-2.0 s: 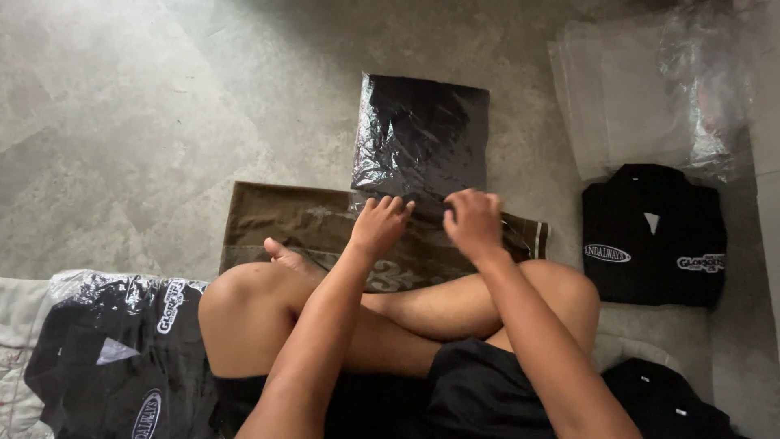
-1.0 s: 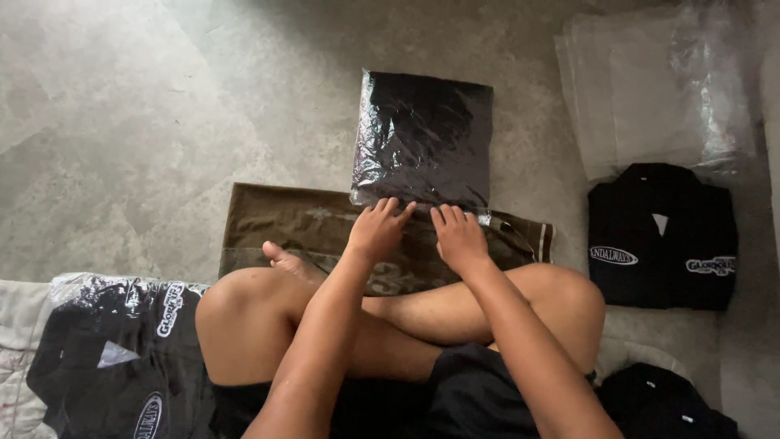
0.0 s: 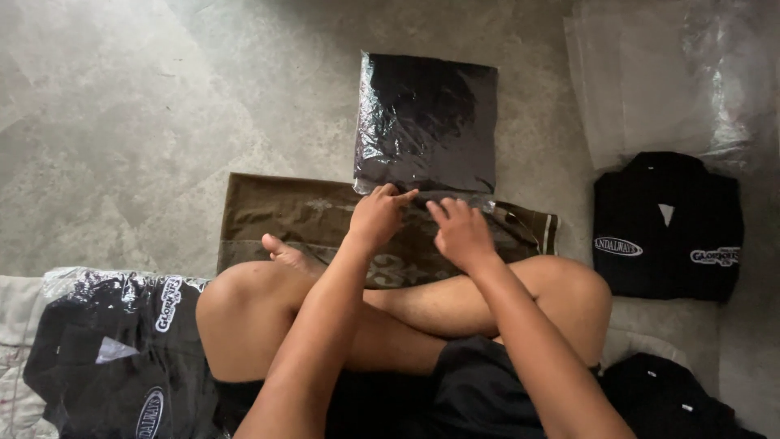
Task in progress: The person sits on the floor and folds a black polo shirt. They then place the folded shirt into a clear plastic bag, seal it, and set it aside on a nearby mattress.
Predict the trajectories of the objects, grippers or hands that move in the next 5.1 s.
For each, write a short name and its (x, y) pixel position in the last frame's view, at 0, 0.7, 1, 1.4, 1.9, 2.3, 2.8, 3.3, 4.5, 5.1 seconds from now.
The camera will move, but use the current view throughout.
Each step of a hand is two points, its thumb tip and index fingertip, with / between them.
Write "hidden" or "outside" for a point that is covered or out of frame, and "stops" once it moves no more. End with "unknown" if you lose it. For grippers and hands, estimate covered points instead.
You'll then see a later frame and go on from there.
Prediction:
black polo shirt in clear plastic bag: (427, 126) (425, 126) (427, 128) (426, 134) (425, 144) (396, 119) (392, 151) (391, 155) (407, 169) (413, 191)
left hand: (397, 227)/(412, 195) (374, 196)/(368, 178) (381, 207)/(374, 177) (411, 211)/(407, 187) (412, 200)/(408, 185) (317, 144)/(321, 144) (329, 164)/(336, 177) (356, 174)/(341, 175) (355, 188)/(344, 188) (378, 187)/(355, 154)
right hand: (443, 233)/(431, 205) (438, 210)/(435, 194) (433, 199)/(435, 194) (438, 197)/(439, 192) (435, 203)/(434, 191) (500, 177)/(529, 161) (457, 190)/(479, 177) (465, 169)/(475, 169) (465, 188)/(483, 180) (439, 197)/(466, 162)

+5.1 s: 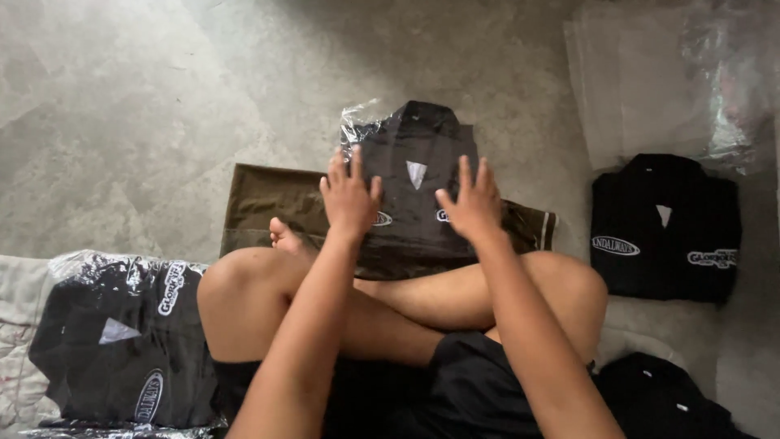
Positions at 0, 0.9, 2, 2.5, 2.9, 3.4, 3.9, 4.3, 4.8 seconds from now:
black polo shirt in clear plastic bag: (412, 185) (412, 188) (407, 156) (28, 298) (114, 350) (121, 348) (126, 342) stops
left hand: (378, 181)/(356, 148) (354, 175)/(344, 181) (346, 148)/(341, 138) outside (149, 372)/(59, 392) (163, 352)/(105, 368) (146, 352)/(94, 366) (146, 350)/(93, 366) (139, 353)/(86, 367)
right hand: (438, 192)/(465, 159) (462, 186)/(481, 179) (440, 161)/(466, 151) (71, 224)/(71, 190) (163, 301)/(181, 270) (100, 329)/(47, 308) (108, 319)/(70, 297) (115, 317)/(81, 285) (127, 319)/(99, 284)

